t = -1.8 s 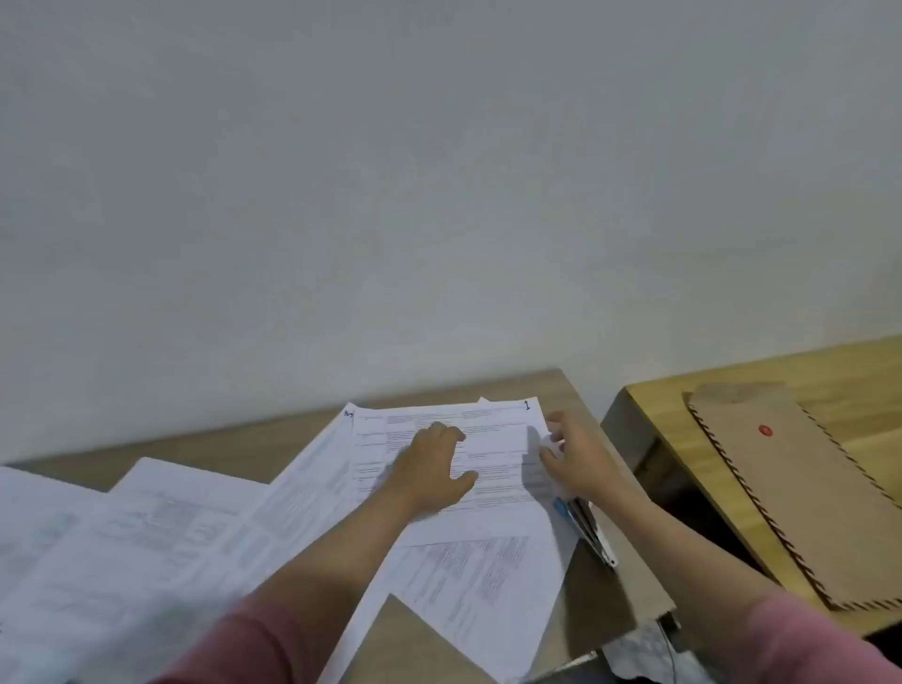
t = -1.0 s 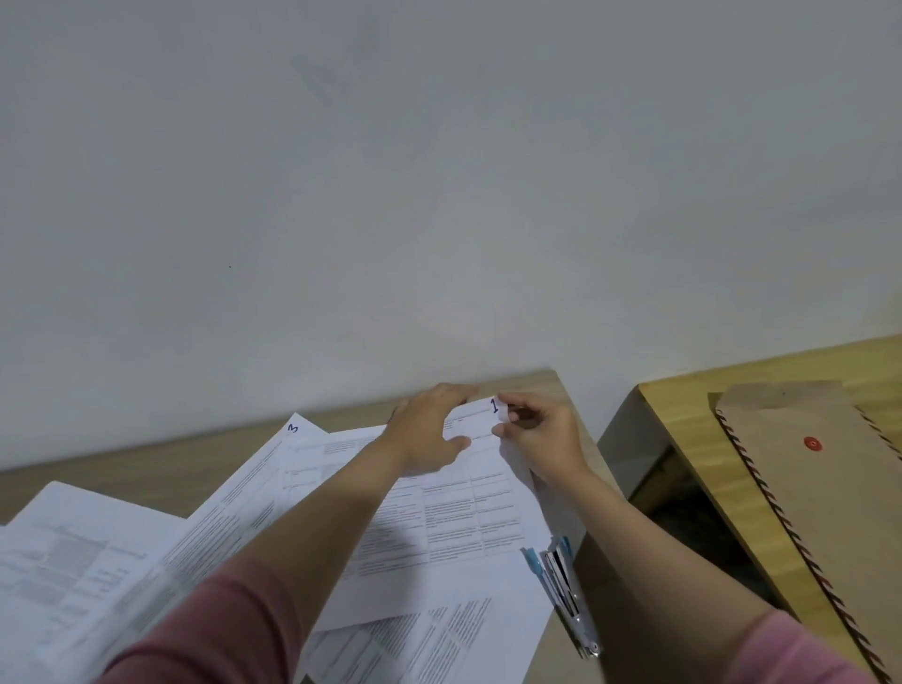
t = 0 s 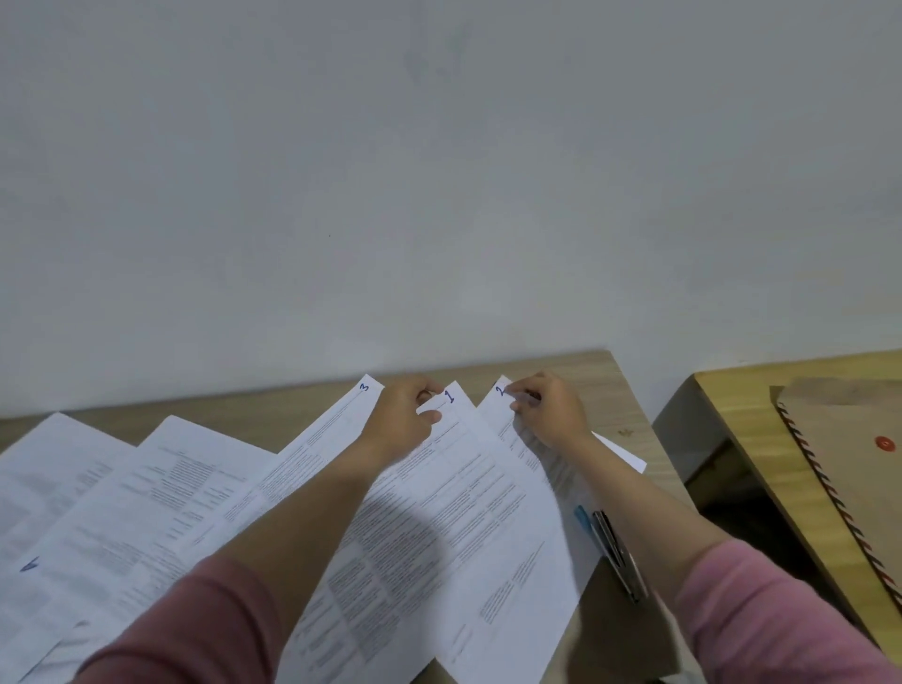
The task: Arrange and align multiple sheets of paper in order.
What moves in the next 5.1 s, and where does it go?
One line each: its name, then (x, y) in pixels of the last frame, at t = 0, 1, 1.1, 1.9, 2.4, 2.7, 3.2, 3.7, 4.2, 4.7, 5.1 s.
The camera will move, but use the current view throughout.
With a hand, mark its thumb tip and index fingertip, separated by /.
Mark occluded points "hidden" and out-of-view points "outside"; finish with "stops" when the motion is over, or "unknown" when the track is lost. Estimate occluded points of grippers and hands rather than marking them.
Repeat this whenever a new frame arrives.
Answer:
printed sheet numbered 1: (409, 536) (447, 515) (449, 512) (321, 510) (203, 555) (252, 557) (256, 549) (257, 554) (246, 565) (149, 645) outside
printed sheet numbered 2: (514, 557) hidden hidden (321, 642) (234, 672) hidden hidden hidden hidden hidden hidden
printed sheet numbered 3: (289, 487) (289, 487) (289, 487) (289, 487) (317, 547) (295, 403) hidden hidden hidden hidden hidden
printed sheet numbered 4: (155, 529) (155, 529) (155, 529) (155, 529) (155, 529) (155, 529) (155, 529) (155, 529) (155, 529) (155, 529) (282, 502)
left hand: (436, 413)/(443, 393) (467, 391)/(473, 373) (466, 390)/(470, 371) (340, 360)/(356, 339) (232, 418)/(247, 398) (279, 416)/(293, 397) (280, 405)/(293, 378) (290, 410)/(302, 383) (270, 422)/(280, 394) (132, 475)/(145, 443) outside
right hand: (516, 406)/(507, 392) (499, 387)/(493, 372) (495, 389)/(489, 373) (415, 356)/(413, 343) (387, 420)/(375, 410) (356, 417)/(348, 392) (334, 415)/(327, 386) (332, 421)/(318, 390) (298, 416)/(298, 384) (178, 466)/(164, 434) (55, 547)/(21, 539)

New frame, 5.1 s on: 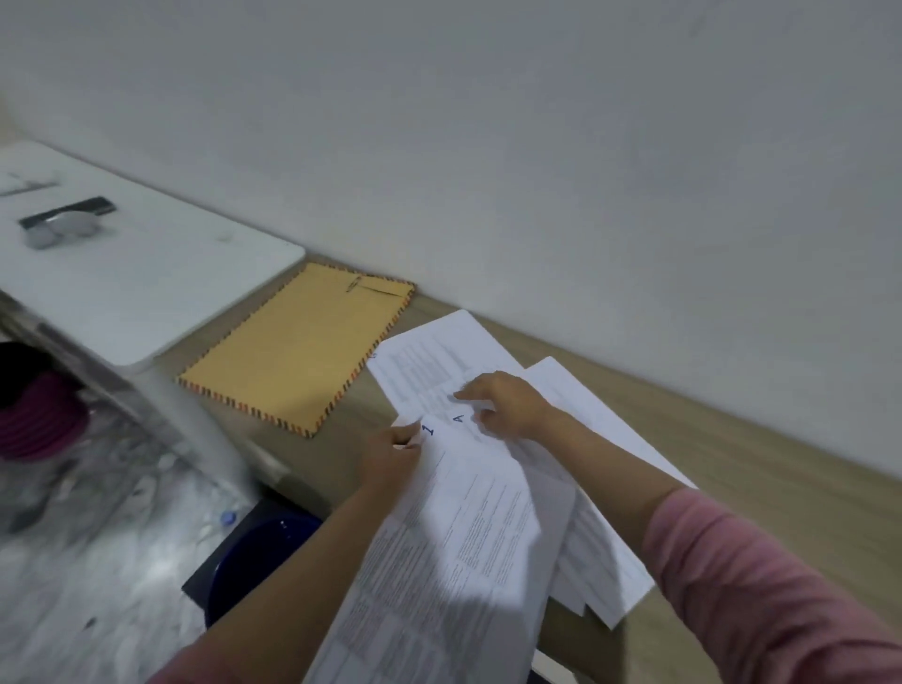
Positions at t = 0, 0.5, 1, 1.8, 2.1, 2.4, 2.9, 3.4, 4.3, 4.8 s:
printed sheet numbered 1: (454, 564) (448, 567) (528, 541) (622, 584) (625, 585) (626, 587) (602, 568) (465, 519) (397, 496) (463, 469)
printed sheet numbered 4: (585, 472) (603, 551) (626, 609) (760, 571) hidden hidden hidden hidden hidden hidden
printed sheet numbered 5: (440, 364) (440, 364) (440, 364) (440, 364) (440, 364) (440, 364) (440, 364) (440, 364) (523, 464) (543, 538)
left hand: (415, 442)/(423, 417) (425, 443)/(430, 417) (527, 398)/(529, 374) (617, 435)/(626, 407) (629, 436)/(642, 414) (640, 433)/(651, 411) (621, 430)/(642, 405) (467, 383)/(467, 359) (372, 387)/(377, 368) (437, 356)/(435, 340)
right hand: (479, 416)/(456, 396) (501, 396)/(478, 390) (576, 379)/(575, 366) (684, 443)/(680, 421) (691, 451)/(681, 424) (690, 446)/(687, 421) (676, 447)/(671, 411) (508, 384)/(498, 357) (427, 356)/(405, 344) (483, 330)/(469, 319)

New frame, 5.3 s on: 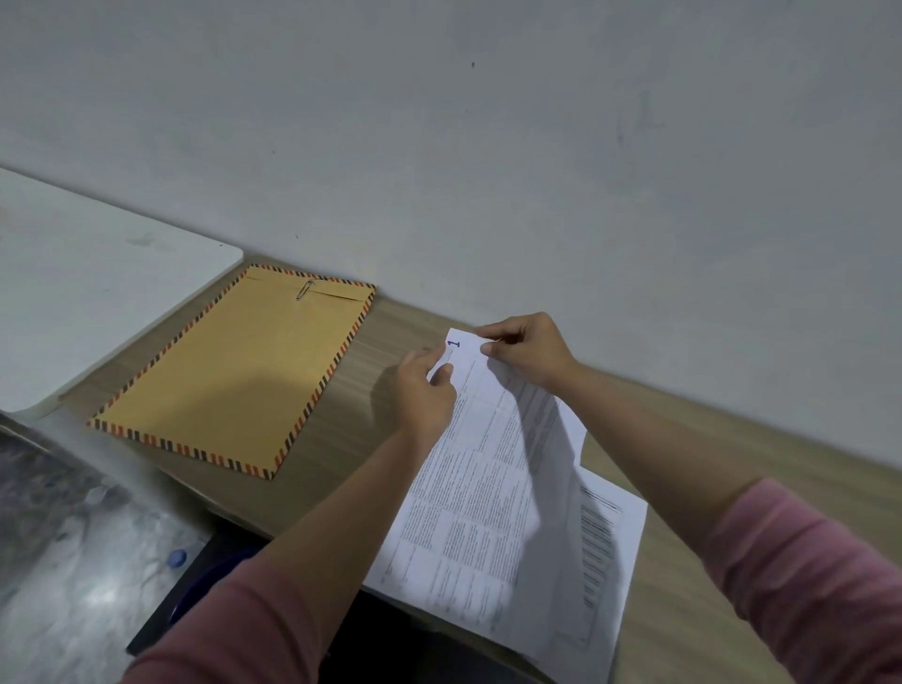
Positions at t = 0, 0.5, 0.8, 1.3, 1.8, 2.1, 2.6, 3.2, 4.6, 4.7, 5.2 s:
printed sheet numbered 1: (479, 487) (486, 495) (490, 478) (516, 392) (527, 389) (529, 396) (403, 397) (351, 601) (445, 575) (472, 550) (574, 462)
printed sheet numbered 6: (599, 557) (599, 557) (599, 557) (599, 557) (599, 557) (599, 557) (599, 557) (517, 525) (570, 472) (585, 425) hidden
left hand: (441, 362)/(436, 341) (447, 370)/(444, 347) (456, 352)/(456, 325) (515, 268)/(525, 225) (566, 253)/(567, 210) (563, 261)/(562, 217) (482, 190)/(502, 145) (308, 495)/(308, 467) (450, 434)/(453, 407) (485, 401)/(490, 372) (602, 319)/(603, 283)
right hand: (484, 350)/(479, 333) (495, 351)/(494, 335) (501, 338)/(498, 320) (584, 257)/(583, 229) (625, 252)/(631, 214) (627, 265)/(627, 223) (552, 237)/(554, 190) (376, 459)/(349, 447) (537, 367)/(538, 366) (563, 342)/(569, 337) (667, 321)/(674, 278)

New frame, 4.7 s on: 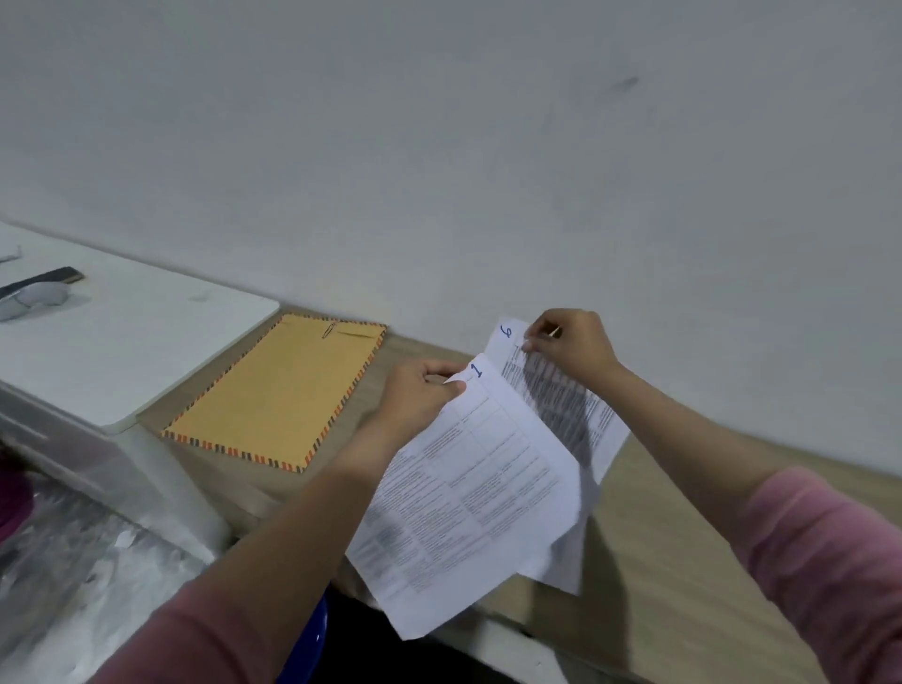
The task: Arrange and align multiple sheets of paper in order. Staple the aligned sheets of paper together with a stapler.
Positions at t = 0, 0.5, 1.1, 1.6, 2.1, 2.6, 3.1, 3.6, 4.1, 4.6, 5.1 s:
printed sheet numbered 1: (458, 496) (530, 426) (538, 424) (536, 415) (515, 404) (525, 428) (597, 483) (728, 577) (752, 598) (773, 599) (788, 610)
left hand: (464, 385)/(468, 366) (542, 322)/(542, 299) (554, 316)/(561, 291) (557, 302)/(562, 280) (553, 292)/(560, 274) (541, 322)/(557, 280) (649, 382)/(670, 353) (816, 516)/(849, 505) (847, 543)/(876, 534) (871, 548)/(900, 536) (892, 559)/outside
right hand: (525, 347)/(530, 344) (586, 321)/(587, 292) (598, 328)/(601, 301) (603, 321)/(612, 290) (610, 328)/(612, 285) (595, 334)/(598, 294) (696, 417)/(706, 381) outside outside outside outside

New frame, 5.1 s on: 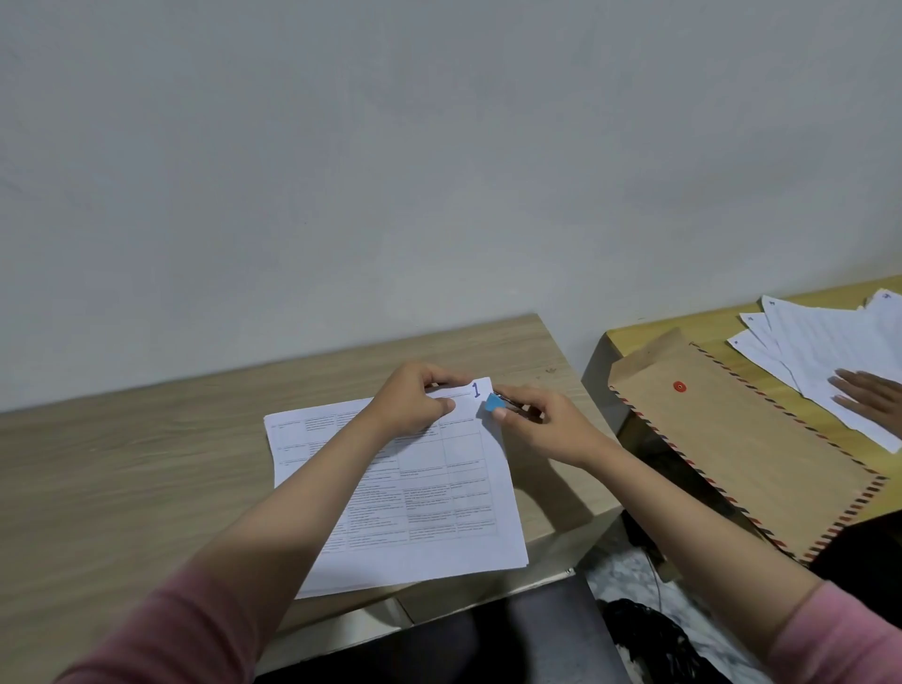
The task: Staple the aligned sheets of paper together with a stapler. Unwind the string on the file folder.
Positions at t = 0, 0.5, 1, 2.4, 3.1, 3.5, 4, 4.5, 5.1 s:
printed sheet numbered 1: (395, 487) (396, 487) (393, 478) (379, 494) (371, 477) (349, 481) (102, 479) stops
blue and silver stapler: (507, 409) (507, 406) (501, 404) (521, 423) (514, 412) (514, 412) hidden hidden hidden
yellow string-tie envelope with striped border: outside outside outside outside outside outside outside outside (90, 571)
left hand: (447, 402)/(466, 380) (450, 402)/(473, 380) (450, 401)/(470, 381) (421, 418)/(442, 396) (344, 454)/(340, 414) (334, 457)/(326, 432) outside outside outside
right hand: (495, 408)/(482, 387) (490, 405)/(490, 399) (484, 407)/(497, 412) (498, 432)/(516, 401) (427, 393)/(413, 377) (400, 392)/(403, 394) (69, 472)/(72, 460) outside outside/(9, 534)

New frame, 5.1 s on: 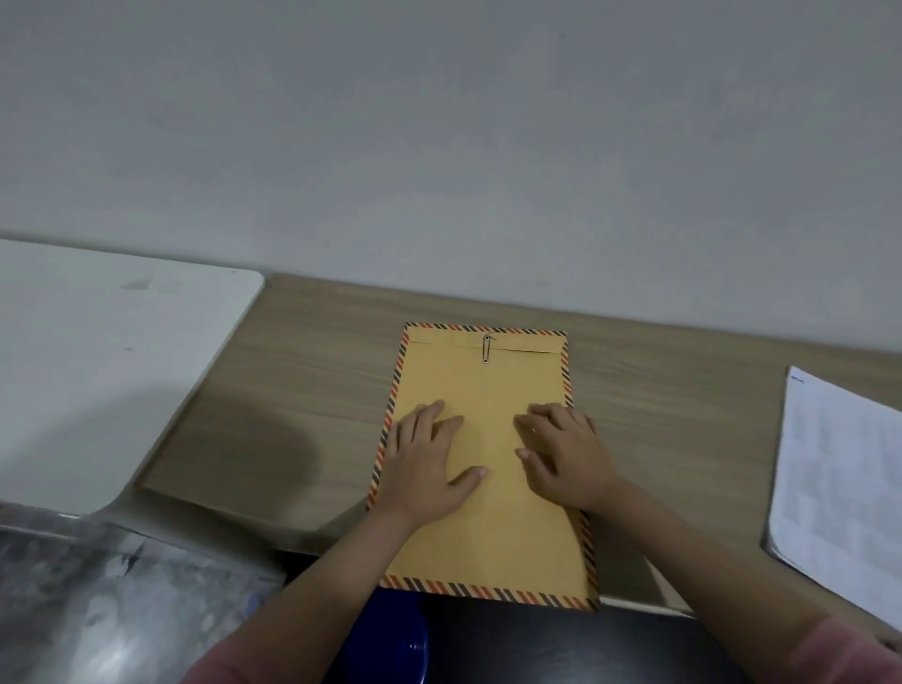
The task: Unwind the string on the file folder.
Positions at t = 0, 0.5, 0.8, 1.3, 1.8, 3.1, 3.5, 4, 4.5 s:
yellow string-tie envelope with striped border: (482, 458) (530, 489) (534, 494) (537, 490) (539, 487) (535, 497) (531, 501) (507, 513) (461, 449)
left hand: (484, 465)/(462, 416) (564, 427)/(522, 367) (563, 423)/(527, 364) (564, 424)/(529, 364) (567, 424)/(522, 359) (563, 451)/(530, 367) (564, 452)/(531, 364) (548, 480)/(543, 386) (536, 444)/(552, 393)
right hand: (520, 449)/(519, 420) (580, 384)/(577, 382) (571, 358)/(559, 350) (572, 349)/(570, 348) (538, 363)/(534, 361) (565, 324)/(569, 327) (609, 390)/(610, 395) (598, 412)/(595, 391) (584, 444)/(598, 422)

